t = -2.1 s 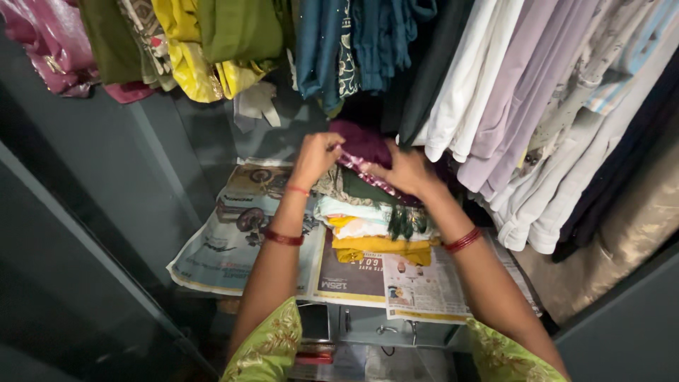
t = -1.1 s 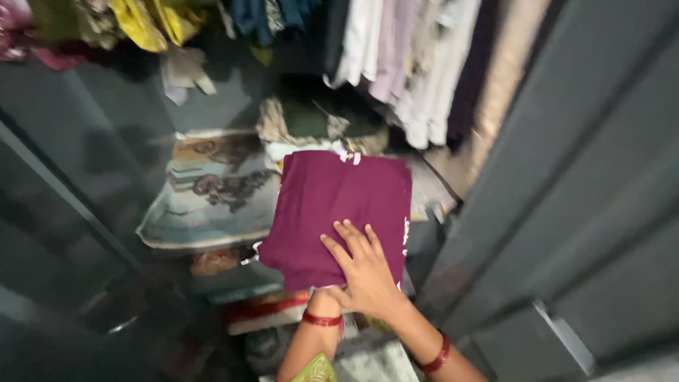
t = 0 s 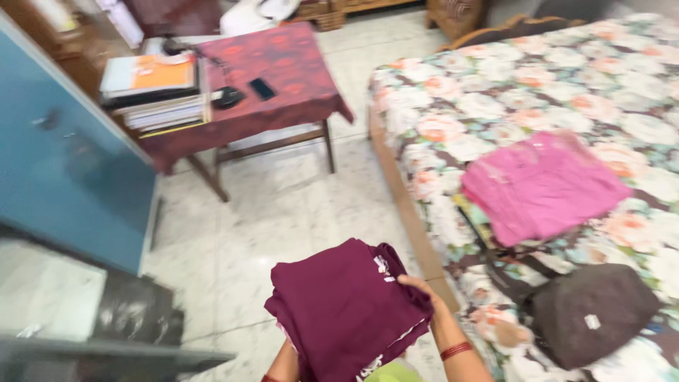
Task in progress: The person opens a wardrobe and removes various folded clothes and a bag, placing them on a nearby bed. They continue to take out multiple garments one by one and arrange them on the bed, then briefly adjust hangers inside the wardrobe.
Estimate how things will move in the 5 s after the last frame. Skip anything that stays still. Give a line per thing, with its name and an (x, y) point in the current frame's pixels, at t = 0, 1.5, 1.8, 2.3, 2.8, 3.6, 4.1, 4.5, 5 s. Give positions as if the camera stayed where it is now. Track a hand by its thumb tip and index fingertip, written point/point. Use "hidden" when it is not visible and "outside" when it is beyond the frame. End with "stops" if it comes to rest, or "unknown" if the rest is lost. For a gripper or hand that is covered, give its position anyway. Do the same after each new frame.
folded maroon garment: (348, 308) (517, 186) (507, 177) (522, 178) stops
left hand: (316, 285)/(335, 280) (473, 184)/(470, 182) (463, 180)/(446, 174) (376, 208)/(365, 205) (203, 381)/(198, 376) outside outside outside outside
right hand: (396, 281)/(383, 275) (556, 175)/(573, 157) (539, 158)/(559, 137) (406, 201)/(408, 182) (261, 364)/(239, 350) outside outside outside unknown

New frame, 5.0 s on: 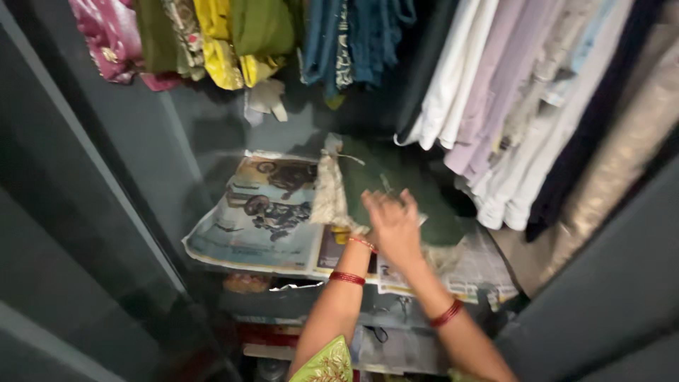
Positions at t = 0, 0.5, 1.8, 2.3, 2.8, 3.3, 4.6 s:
folded dark green garment with tassel: (390, 196) (376, 373) hidden hidden hidden hidden hidden
left hand: (356, 192)/(381, 187) (337, 337)/(362, 333) unknown
right hand: (376, 221)/(366, 192) (477, 372)/(448, 353) unknown

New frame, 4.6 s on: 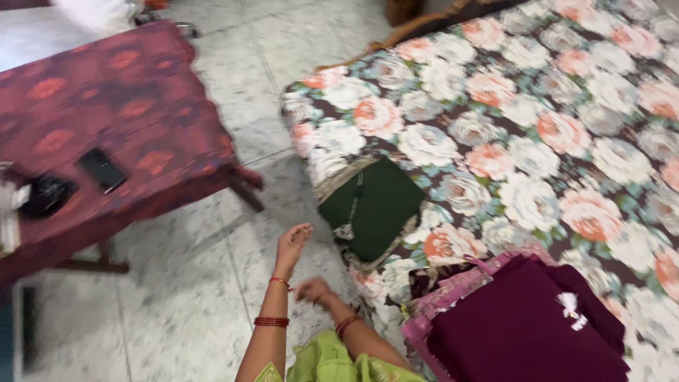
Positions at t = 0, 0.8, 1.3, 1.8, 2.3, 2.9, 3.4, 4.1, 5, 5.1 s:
left hand: (304, 229)/(308, 225) outside outside unknown
right hand: (293, 289)/(290, 292) outside outside unknown

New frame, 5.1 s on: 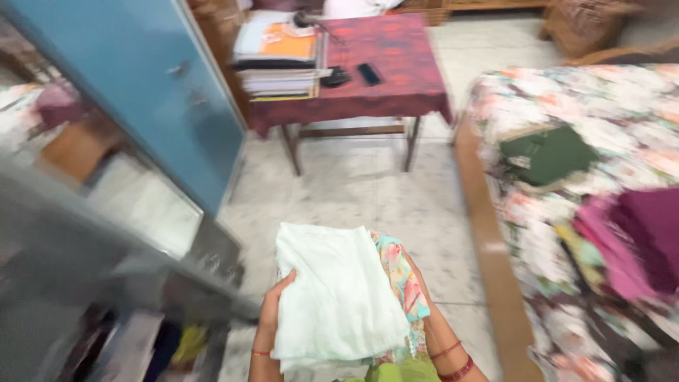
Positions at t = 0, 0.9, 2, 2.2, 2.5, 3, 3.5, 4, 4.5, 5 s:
folded pale mint garment with floral edge: (342, 294) (517, 185) (536, 136) stops
left hand: (292, 272)/(308, 271) (488, 161)/(493, 170) (478, 133)/(482, 137) (451, 139)/(455, 141) (395, 179)/(395, 175) (261, 309)/(259, 289) outside outside outside outside
right hand: (390, 251)/(368, 244) (549, 180)/(574, 163) (487, 138)/(486, 133) (466, 142)/(462, 136) (417, 169)/(406, 166) (289, 269)/(272, 268) (107, 371)/(82, 373) outside outside outside

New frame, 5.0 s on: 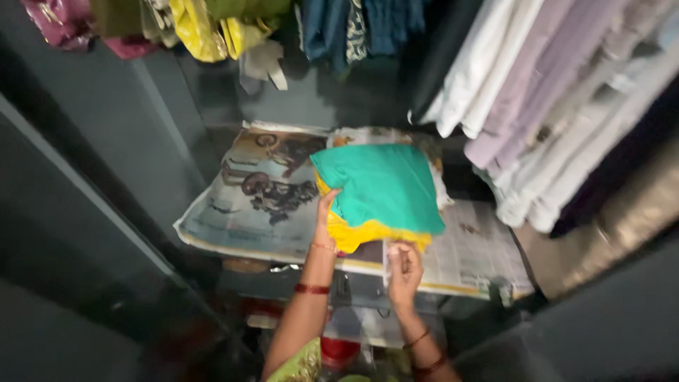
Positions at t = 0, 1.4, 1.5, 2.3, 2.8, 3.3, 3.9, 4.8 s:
folded white garment with yellow flowers: (382, 139) (382, 139) (382, 139) (382, 139) (382, 139) (382, 139) (382, 139) (364, 123)
left hand: (340, 188)/(354, 184) outside outside unknown

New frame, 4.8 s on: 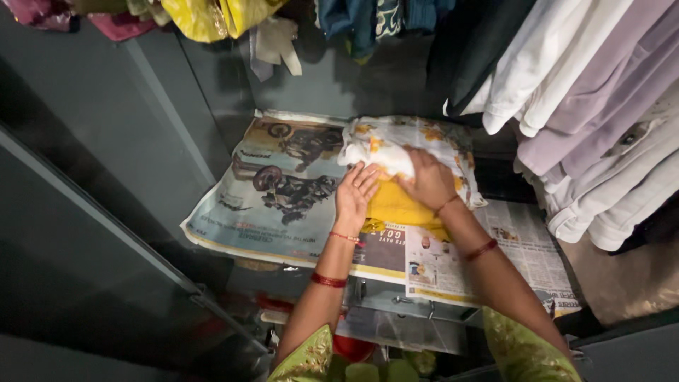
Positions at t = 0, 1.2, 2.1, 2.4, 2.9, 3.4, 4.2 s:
folded white garment with yellow flowers: (414, 154) outside hidden hidden hidden hidden hidden
left hand: (354, 172)/(362, 165) outside unknown
right hand: (398, 179)/(405, 146) outside unknown

